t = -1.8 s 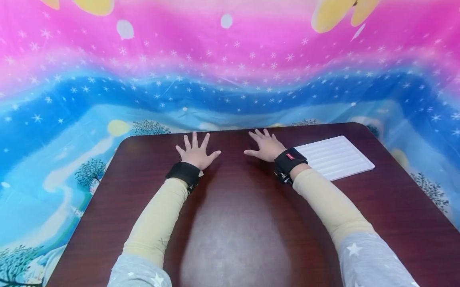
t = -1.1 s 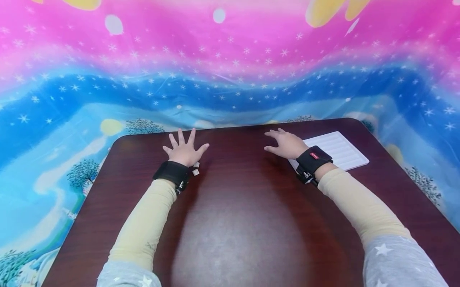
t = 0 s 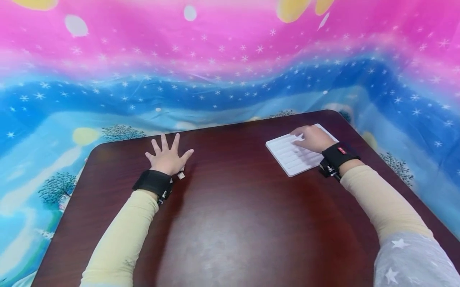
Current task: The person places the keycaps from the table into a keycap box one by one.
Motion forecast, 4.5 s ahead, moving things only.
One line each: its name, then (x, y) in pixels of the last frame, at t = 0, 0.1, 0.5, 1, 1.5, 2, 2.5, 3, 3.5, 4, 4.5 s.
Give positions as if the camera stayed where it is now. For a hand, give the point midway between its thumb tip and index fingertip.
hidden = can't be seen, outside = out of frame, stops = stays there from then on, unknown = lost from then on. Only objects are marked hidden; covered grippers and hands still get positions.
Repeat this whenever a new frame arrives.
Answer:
white ridged keycap tray: (300, 150) (300, 150) (300, 150) (300, 150) (300, 150) (296, 150) (291, 151) (285, 151) (281, 152) (276, 153) (271, 154)
right hand: (296, 139) (299, 139) (312, 138) (330, 137) (337, 139) (339, 139) unknown

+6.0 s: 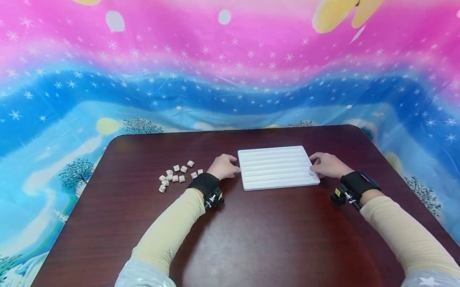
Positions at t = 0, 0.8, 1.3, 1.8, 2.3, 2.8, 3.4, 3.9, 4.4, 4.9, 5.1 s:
white ridged keycap tray: (277, 167) (266, 167) (260, 168) (254, 172) (250, 175) (247, 179) stops
left hand: (240, 166) (235, 169) (227, 166) (220, 170) (215, 173) (210, 178) (210, 180) (210, 180) (195, 175) (186, 175) (185, 176)
right hand: (313, 165) (301, 164) (295, 166) (290, 168) (285, 170) (282, 173) stops

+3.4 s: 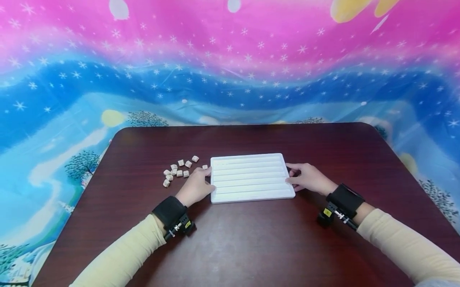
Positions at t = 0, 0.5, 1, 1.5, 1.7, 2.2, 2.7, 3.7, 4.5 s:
small beige keycap: (186, 174) (186, 174) (186, 173) (186, 173) (186, 172) (186, 172) (191, 169) (220, 169) (241, 170)
left hand: (215, 177) (215, 177) (200, 172) (190, 171) (190, 172) (190, 174) (195, 171) (224, 170) (245, 172)

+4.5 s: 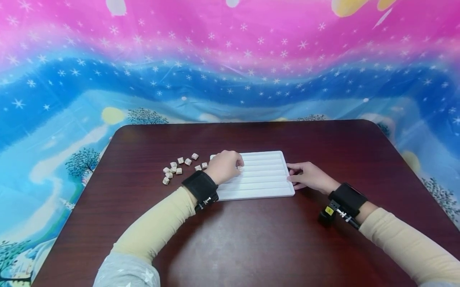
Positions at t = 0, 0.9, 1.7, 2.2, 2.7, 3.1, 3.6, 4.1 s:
small beige keycap: (241, 168) (263, 168) (275, 167) (281, 168) (285, 171) stops
left hand: (244, 170) (266, 169) (278, 168) (283, 169) stops

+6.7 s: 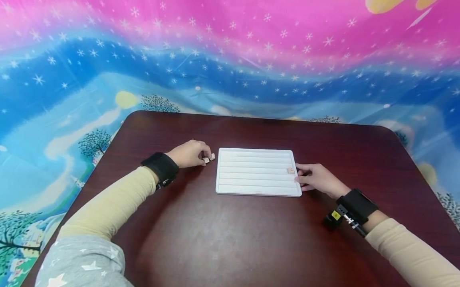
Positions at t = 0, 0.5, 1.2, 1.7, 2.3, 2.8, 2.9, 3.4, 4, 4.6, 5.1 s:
small beige keycap: (206, 160) (206, 161) (207, 154) (217, 153) (232, 155) (238, 154) (239, 155) (246, 156) (254, 158) (264, 161) (276, 161)
left hand: (209, 162) (209, 162) (209, 156) (220, 155) (235, 156) (243, 155) (244, 155) (250, 157) (258, 161) (267, 164) (278, 164)

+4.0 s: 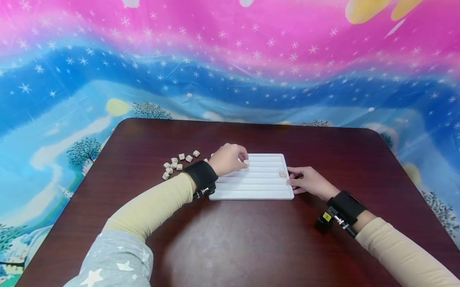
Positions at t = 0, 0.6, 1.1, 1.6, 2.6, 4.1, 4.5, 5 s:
small beige keycap: (247, 162) (256, 165) (267, 164) (275, 169) (279, 173) stops
left hand: (250, 165) (259, 168) (270, 167) (276, 171) (280, 173) (278, 170) (280, 171) (256, 168)

